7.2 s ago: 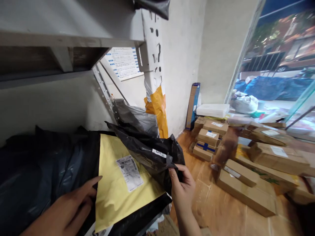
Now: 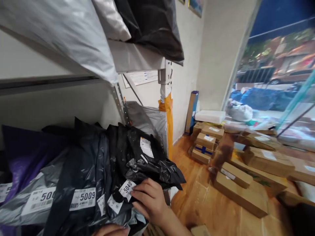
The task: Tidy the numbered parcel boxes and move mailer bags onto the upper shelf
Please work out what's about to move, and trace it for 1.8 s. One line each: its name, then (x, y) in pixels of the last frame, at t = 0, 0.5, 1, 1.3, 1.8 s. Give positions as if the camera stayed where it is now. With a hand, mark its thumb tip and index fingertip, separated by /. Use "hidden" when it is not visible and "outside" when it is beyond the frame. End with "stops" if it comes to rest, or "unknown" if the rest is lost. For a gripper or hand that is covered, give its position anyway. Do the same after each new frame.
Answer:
right hand: (134, 201)/(130, 193) (155, 163)/(154, 165) (147, 180)/(149, 169) (148, 186)/(142, 183) (153, 176)/(148, 171)

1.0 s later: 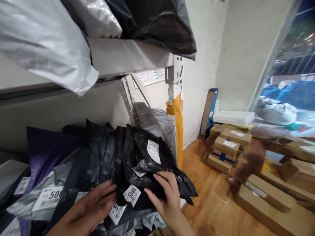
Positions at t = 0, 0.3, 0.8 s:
left hand: (106, 193)/(110, 181) (123, 186)/(120, 184) (129, 191)/(137, 177)
right hand: (150, 189)/(152, 178) (151, 197)/(144, 193) (158, 186)/(153, 180)

